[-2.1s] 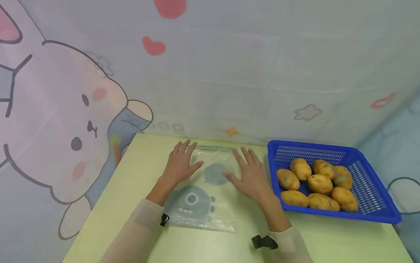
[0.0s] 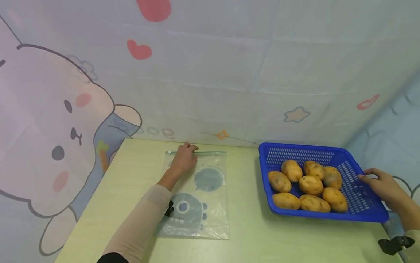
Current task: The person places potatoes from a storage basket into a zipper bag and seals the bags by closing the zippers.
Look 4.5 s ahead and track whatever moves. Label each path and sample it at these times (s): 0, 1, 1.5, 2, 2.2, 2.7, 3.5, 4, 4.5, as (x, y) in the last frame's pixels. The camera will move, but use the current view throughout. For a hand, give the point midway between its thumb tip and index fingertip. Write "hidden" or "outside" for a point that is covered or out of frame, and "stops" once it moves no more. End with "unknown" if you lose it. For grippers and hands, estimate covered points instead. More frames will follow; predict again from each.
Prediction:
clear zipper bag with blue print: (195, 194) (211, 198) (234, 198) (238, 199) (239, 197) (240, 197) (240, 198) (238, 197) (245, 184)
left hand: (197, 151) (219, 153) (246, 161) (253, 166) (255, 166) (257, 168) (258, 161) (254, 170) (234, 153)

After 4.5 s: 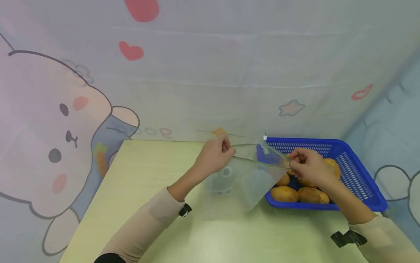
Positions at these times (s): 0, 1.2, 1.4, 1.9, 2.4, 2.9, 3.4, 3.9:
clear zipper bag with blue print: (241, 179) (242, 180) (241, 180) (241, 180) (238, 181) (237, 182) (236, 184) (234, 184)
left hand: (229, 149) (235, 153) (236, 160) (236, 155) (237, 156) (237, 155) (238, 156) (240, 157)
right hand: (283, 161) (282, 159) (281, 158) (280, 160) (281, 163) (264, 173) (265, 171) (282, 171)

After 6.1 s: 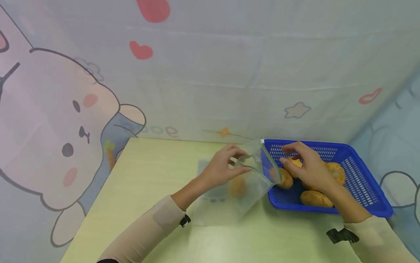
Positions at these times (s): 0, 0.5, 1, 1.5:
right hand: (275, 155) (275, 171) (274, 174) (280, 169)

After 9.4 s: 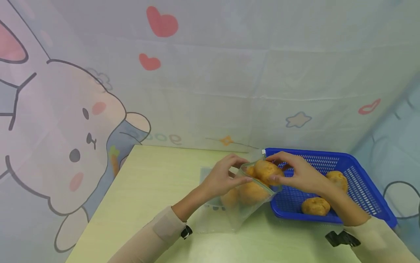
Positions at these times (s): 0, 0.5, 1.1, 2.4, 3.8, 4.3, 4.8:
spotted yellow potato: (268, 172) (264, 171) (282, 179) (266, 171) (272, 177) stops
right hand: (263, 166) (262, 166) (276, 160) (267, 164) (272, 168) (278, 174) (274, 178)

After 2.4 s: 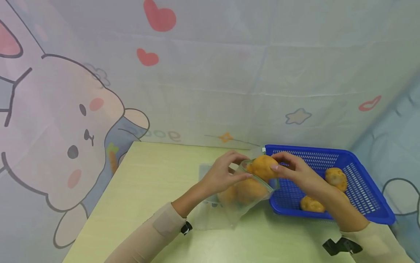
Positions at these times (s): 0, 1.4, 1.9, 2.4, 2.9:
clear zipper bag with blue print: (236, 192) (235, 192) (234, 192) (235, 191) (244, 175)
oval yellow potato: (226, 196) (224, 194) (223, 195) (223, 194) (230, 187)
plump yellow potato: (250, 169) (251, 171) (251, 171) (251, 170) (245, 162)
light yellow potato: (252, 188) (250, 187) (250, 188) (249, 187) (243, 174)
spotted yellow potato: (265, 168) (271, 174) (270, 174) (269, 174) (260, 154)
left hand: (247, 166) (247, 165) (247, 165) (247, 165) (227, 147)
right hand: (266, 161) (272, 165) (277, 171) (273, 175) (273, 149)

